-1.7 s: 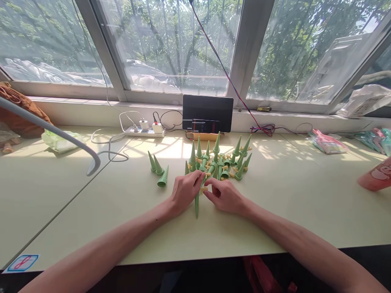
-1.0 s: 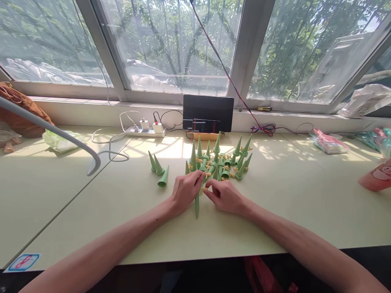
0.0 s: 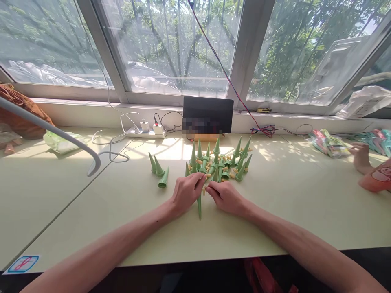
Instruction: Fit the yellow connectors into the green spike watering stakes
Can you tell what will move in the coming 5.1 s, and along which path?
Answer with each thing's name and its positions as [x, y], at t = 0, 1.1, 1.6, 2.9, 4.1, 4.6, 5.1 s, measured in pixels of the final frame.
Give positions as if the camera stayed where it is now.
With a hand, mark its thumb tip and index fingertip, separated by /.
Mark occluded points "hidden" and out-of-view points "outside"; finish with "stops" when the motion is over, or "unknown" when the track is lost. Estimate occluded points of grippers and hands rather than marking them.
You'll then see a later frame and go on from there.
green spike watering stake: [199, 201] [203, 188] stops
small yellow connector: [205, 188] [209, 180] stops
left hand: [204, 177]/[202, 184] [207, 185]/[210, 177] stops
right hand: [208, 188]/[214, 197] [211, 183]/[211, 182] [213, 180]/[215, 189] [212, 182]/[210, 182] [214, 180]/[216, 189] [214, 179]/[219, 189] [213, 178]/[220, 189]

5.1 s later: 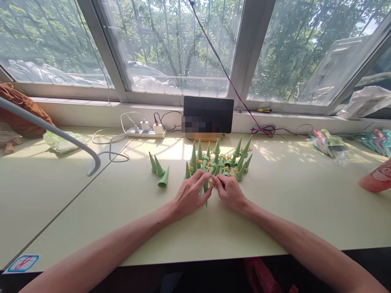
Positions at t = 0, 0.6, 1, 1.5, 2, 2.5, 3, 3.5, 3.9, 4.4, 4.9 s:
left hand: [210, 186]/[213, 178] [211, 186]/[213, 178] [210, 185]/[211, 176] [213, 190]/[214, 180] [215, 190]/[213, 182] [198, 181]/[194, 188] [151, 147]/[147, 147] [156, 150]/[155, 158] [165, 153]/[163, 163] [171, 159]/[169, 167] [172, 158]/[171, 166]
right hand: [213, 177]/[220, 189] [213, 176]/[220, 189] [217, 174]/[221, 185] [225, 170]/[224, 176] [225, 171]/[231, 185] [225, 174]/[232, 186] [230, 171]/[239, 184] [229, 165]/[232, 169] [233, 164]/[230, 165] [230, 168]/[229, 171] [227, 178]/[225, 181]

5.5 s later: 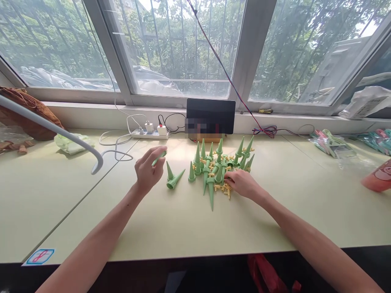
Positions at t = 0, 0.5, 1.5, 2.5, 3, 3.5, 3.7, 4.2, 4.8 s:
green spike watering stake: [158, 159] [196, 187] [199, 189] stops
small yellow connector: hidden hidden [219, 189] [213, 185] [210, 185] stops
left hand: [162, 156]/[167, 151] [202, 188]/[205, 188] [207, 195]/[207, 193] [206, 181]/[206, 190] [209, 182]/[208, 190] [208, 180]/[208, 189] stops
right hand: [227, 179]/[227, 183] [227, 179]/[227, 183] [223, 188]/[225, 194] [216, 183]/[216, 187] [215, 182]/[214, 187] [215, 181]/[214, 185] [216, 181]/[215, 185] [215, 182]/[215, 187] [213, 184]/[212, 186]

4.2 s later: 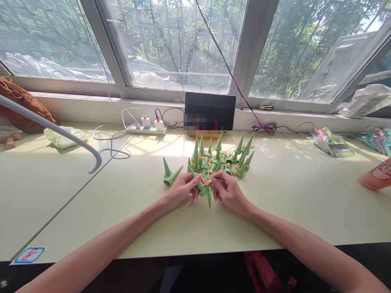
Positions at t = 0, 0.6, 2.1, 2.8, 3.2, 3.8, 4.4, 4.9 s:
green spike watering stake: [199, 184] [199, 184] [201, 184] [206, 180] [207, 184] [207, 188] [206, 187] [207, 184]
left hand: [205, 176]/[205, 186] [204, 176]/[203, 185] [207, 187]/[207, 190] [199, 174]/[194, 187] [205, 178]/[202, 198] [208, 187]/[199, 194] [207, 188]/[206, 184] [208, 188]/[200, 192]
right hand: [213, 179]/[213, 184] [211, 181]/[210, 183] [208, 185]/[211, 192] [216, 179]/[217, 185] stops

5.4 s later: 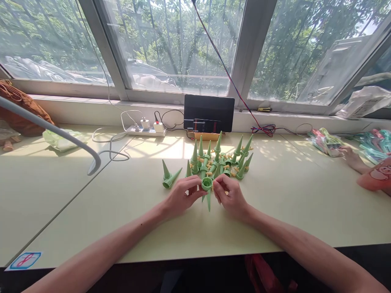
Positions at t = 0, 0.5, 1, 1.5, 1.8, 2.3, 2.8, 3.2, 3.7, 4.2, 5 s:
green spike watering stake: [207, 186] [208, 186] [210, 182] [210, 181] [212, 179] [212, 179] [207, 187] [205, 189] [204, 186] [204, 187] [208, 184]
left hand: [206, 191]/[205, 193] [205, 192]/[210, 188] [197, 180]/[185, 191] [197, 181]/[184, 191] [199, 181]/[188, 190] [205, 182]/[203, 202] [206, 181]/[206, 202] [205, 181]/[200, 198] [206, 185]/[196, 196] [207, 190]/[198, 198] [205, 179]/[201, 200]
right hand: [214, 183]/[216, 190] [214, 183]/[215, 190] [217, 180]/[218, 187] [218, 180]/[219, 187] [220, 178]/[220, 184] [221, 178]/[220, 185] [216, 184]/[216, 191] [214, 186]/[214, 193] [212, 186]/[215, 193] [211, 185]/[214, 192] [217, 180]/[217, 187]

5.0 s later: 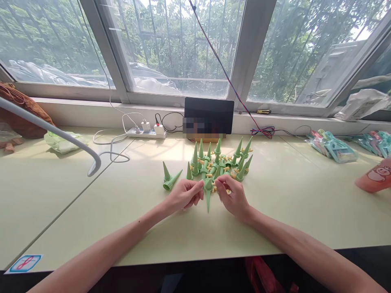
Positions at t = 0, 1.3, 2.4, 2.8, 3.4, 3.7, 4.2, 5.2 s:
green spike watering stake: [208, 186] [207, 194] [206, 190] [207, 190] [208, 190] stops
left hand: [205, 181]/[201, 202] [208, 189]/[200, 206] [208, 197]/[204, 199] [207, 197]/[207, 197] [207, 198]/[207, 198] [206, 199]/[208, 200] [205, 199]/[211, 196] [200, 188]/[209, 185]

